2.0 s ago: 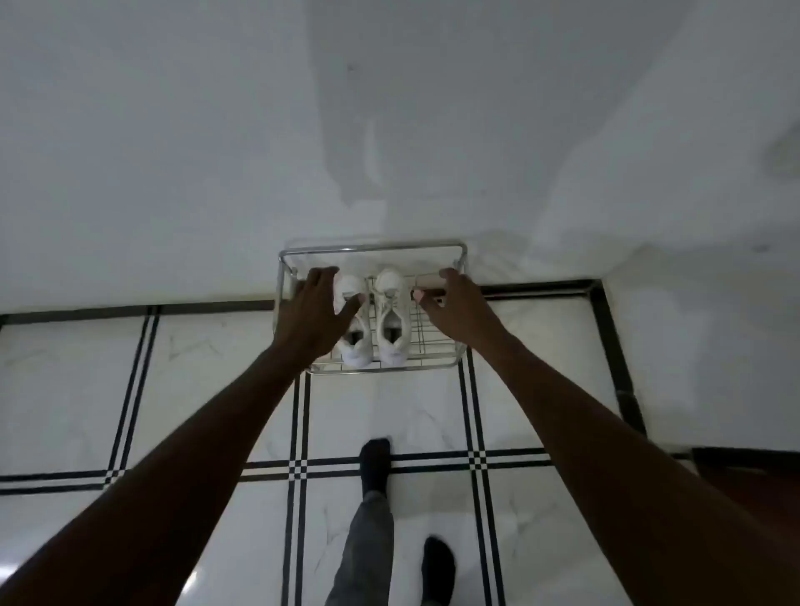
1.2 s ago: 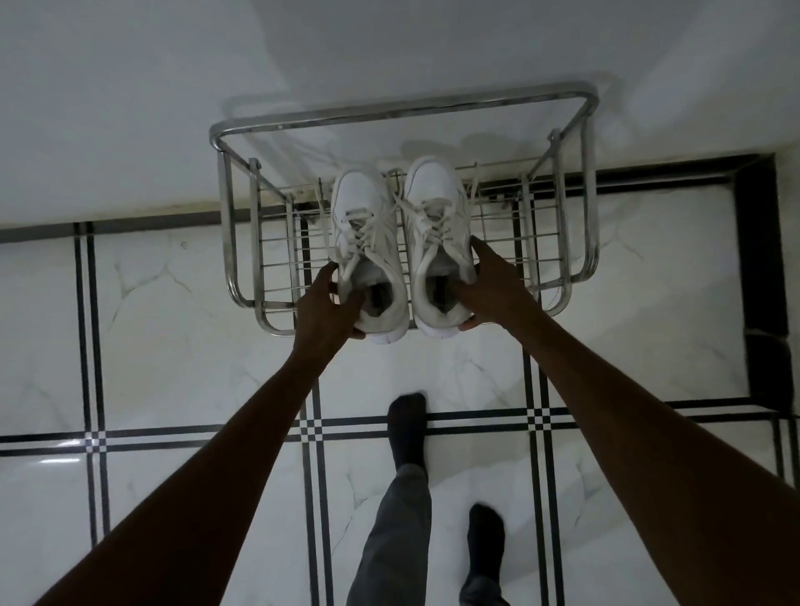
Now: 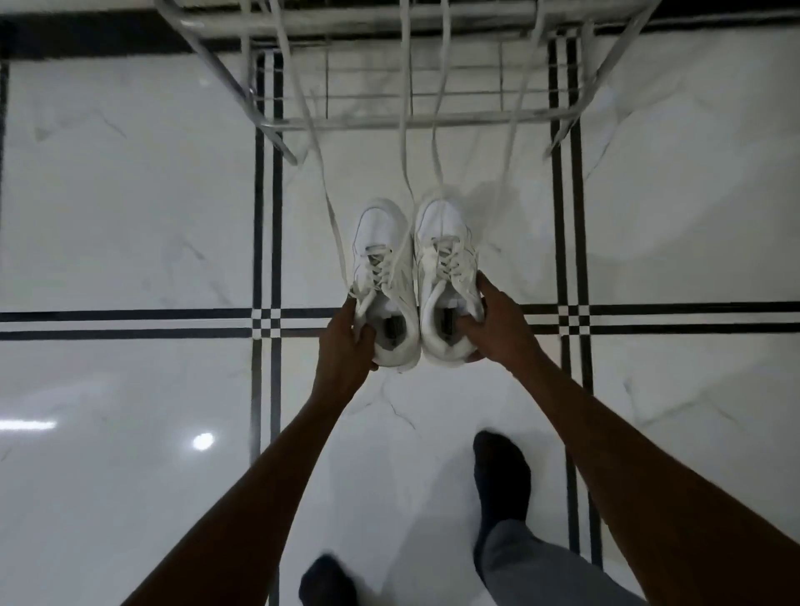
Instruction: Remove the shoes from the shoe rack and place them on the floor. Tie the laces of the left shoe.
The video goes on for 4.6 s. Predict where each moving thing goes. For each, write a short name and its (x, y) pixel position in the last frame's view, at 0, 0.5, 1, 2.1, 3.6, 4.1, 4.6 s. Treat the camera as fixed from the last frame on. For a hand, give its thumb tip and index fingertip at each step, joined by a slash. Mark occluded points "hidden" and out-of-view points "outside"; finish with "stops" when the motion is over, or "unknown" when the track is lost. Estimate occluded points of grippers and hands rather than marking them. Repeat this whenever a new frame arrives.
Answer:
white lace-up sneaker: (385, 285) (393, 307) (392, 315) (384, 329) (379, 341) (380, 335) (384, 325)
white lace-up sneaker: (448, 279) (446, 295) stops
left hand: (363, 326)/(359, 296) (392, 333)/(380, 319) (382, 316)/(377, 313) (365, 308)/(357, 315) (352, 289)/(371, 297) (333, 292)/(330, 292) (323, 313)/(310, 297)
right hand: (458, 316)/(469, 276) (455, 333)/(474, 306) (397, 305)/(406, 312) (396, 302)/(404, 299) (380, 311)/(377, 308) (381, 291)/(389, 290) (407, 291)/(431, 278)

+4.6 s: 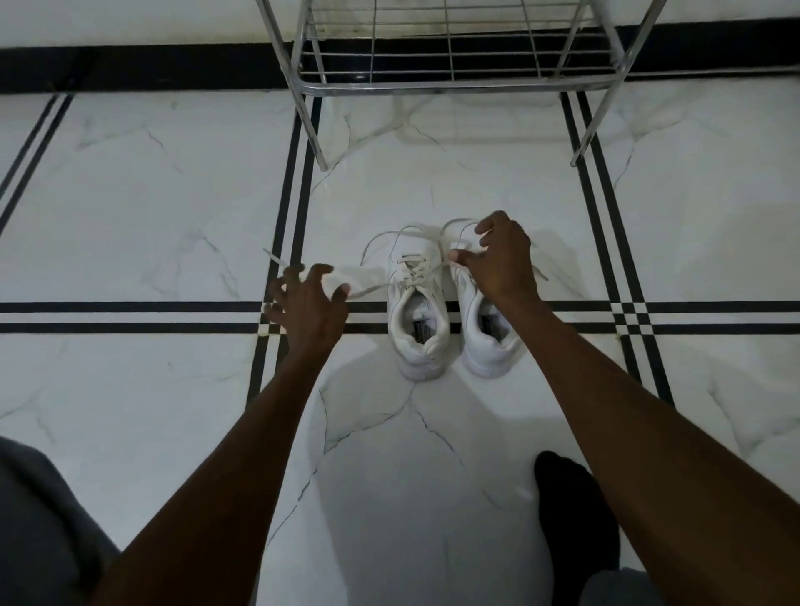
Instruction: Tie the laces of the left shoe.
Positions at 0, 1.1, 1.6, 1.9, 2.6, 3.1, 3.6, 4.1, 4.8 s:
white lace-up sneaker: (418, 304) (405, 300) (404, 302) stops
left hand: (347, 288)/(332, 274) (363, 303)/(372, 289) (363, 302)/(366, 299) (366, 296)/(369, 299) (370, 298)/(368, 306) (356, 242)/(377, 264) (383, 249)/(391, 253) (389, 263)/(399, 250) (383, 270)/(365, 243)
right hand: (448, 257)/(474, 243) (446, 293)/(440, 294) (449, 293)/(428, 288) (444, 295)/(439, 294) (439, 298)/(435, 300) (415, 234)/(422, 256) (415, 263)/(400, 241) (402, 268)/(397, 264) (399, 269)/(396, 264)

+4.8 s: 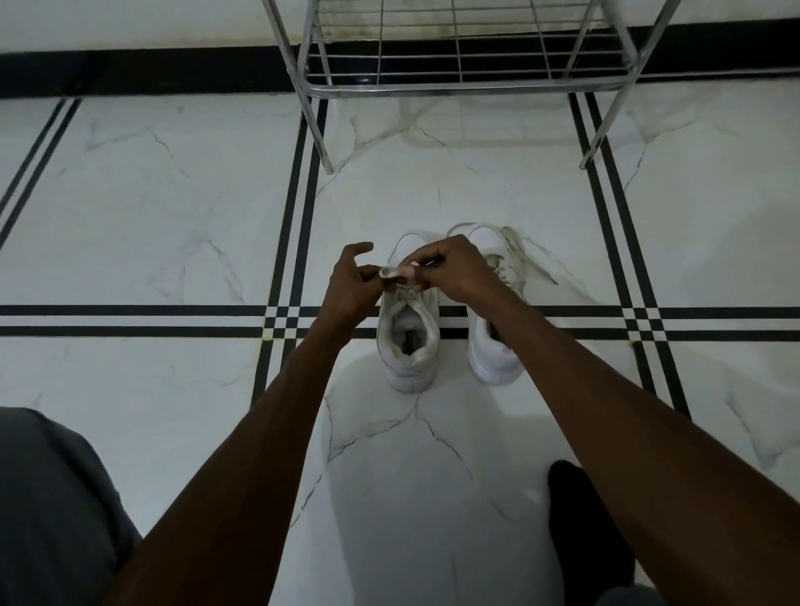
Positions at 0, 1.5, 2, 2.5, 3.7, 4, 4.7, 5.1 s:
left hand: (389, 274)/(371, 247) (361, 284)/(362, 287) (336, 310)/(343, 306) (350, 295)/(352, 296) (336, 315)/(353, 314) (355, 299)/(363, 306) (366, 319)/(369, 316) (359, 288)/(371, 301)
right hand: (406, 273)/(403, 268) (477, 294)/(462, 289) unknown

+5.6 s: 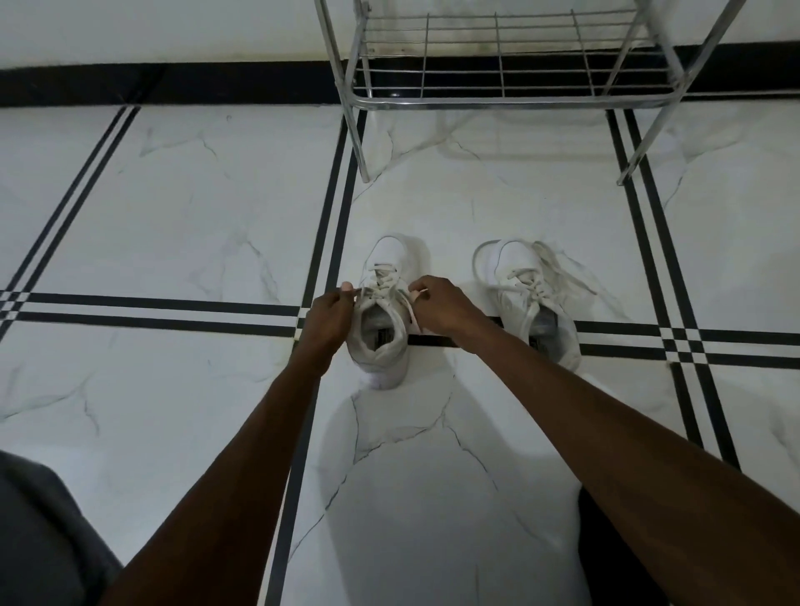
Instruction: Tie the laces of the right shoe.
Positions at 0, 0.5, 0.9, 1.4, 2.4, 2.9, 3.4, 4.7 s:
white lace-up sneaker: (532, 307) (550, 320) (546, 317) (510, 320) (501, 325) (512, 327) (511, 324) (501, 325)
left hand: (350, 278)/(365, 299) (505, 289)/(499, 295) (546, 317)/(524, 289) (495, 300)/(485, 299) (485, 282)/(477, 299) (488, 239)/(493, 253) (488, 239)/(498, 283) (463, 291)/(463, 280)
right hand: (418, 295)/(410, 289) (549, 270)/(546, 266) (548, 318)/(551, 305) (505, 296)/(511, 295) (506, 285)/(511, 283) (473, 281)/(481, 297) (510, 293)/(508, 285) (525, 300)/(521, 286)

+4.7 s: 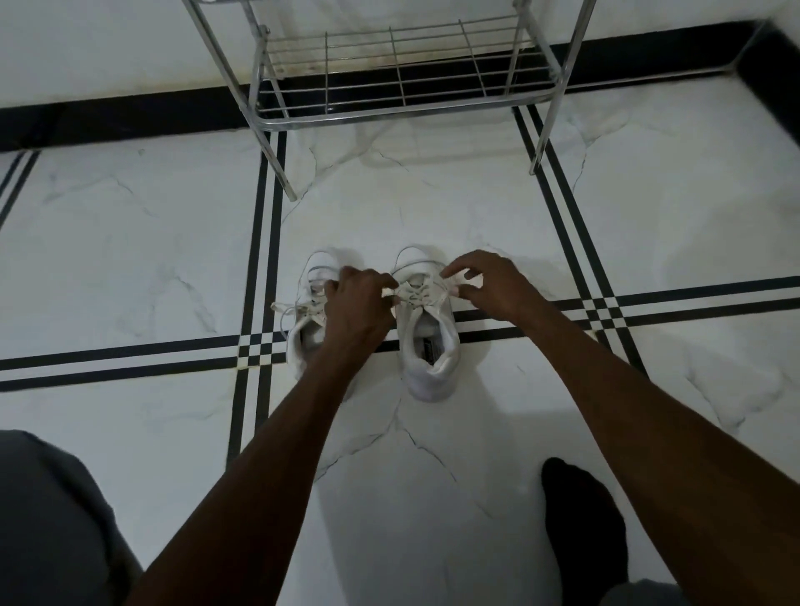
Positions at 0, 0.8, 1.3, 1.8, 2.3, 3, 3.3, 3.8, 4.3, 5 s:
left hand: (394, 294)/(393, 284) (373, 335)/(382, 316) (387, 318)/(391, 316) (389, 326)/(390, 317) (391, 284)/(391, 309) (406, 256)/(413, 258) (403, 269)/(420, 252) (407, 283)/(402, 246) (403, 282)/(391, 257) (400, 287)/(412, 262)
right hand: (453, 294)/(448, 281) (455, 315)/(454, 312) (458, 308)/(445, 307) (456, 310)/(451, 313) (455, 297)/(455, 310) (443, 258)/(431, 251) (438, 263)/(442, 252) (422, 278)/(416, 272) (425, 270)/(418, 270) (432, 278)/(434, 275)

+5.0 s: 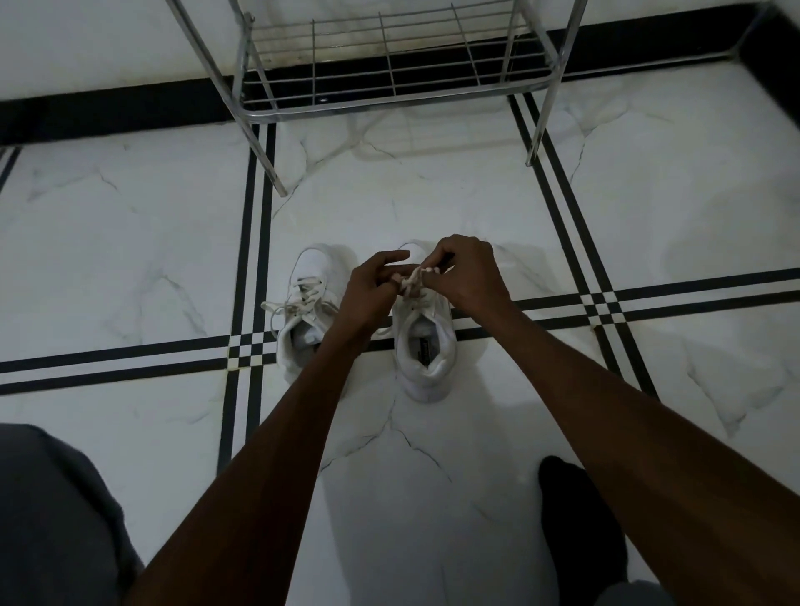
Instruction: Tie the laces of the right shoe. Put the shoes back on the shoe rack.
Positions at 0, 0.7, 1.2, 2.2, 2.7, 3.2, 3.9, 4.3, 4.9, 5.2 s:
white lace-up sneaker: (309, 316) (309, 316) (309, 316) (309, 316) (309, 316) (311, 326) (333, 313) (343, 275) outside outside
white lace-up sneaker: (424, 322) (423, 320) (422, 321) (420, 322) (424, 320) (407, 316) (392, 305) (413, 265) outside outside
left hand: (393, 285)/(404, 259) (364, 305)/(367, 303) (349, 325)/(355, 316) (366, 342)/(375, 333) (379, 318)/(386, 319) (302, 292)/(295, 315) (325, 326)/(307, 304) (336, 300)/(319, 275) outside outside
right hand: (426, 275)/(427, 272) (483, 307)/(486, 312) (482, 301)/(501, 308) (471, 301)/(454, 292) (460, 306)/(461, 302) (413, 335)/(420, 323) (399, 318)/(416, 321) (427, 290)/(437, 291) outside outside

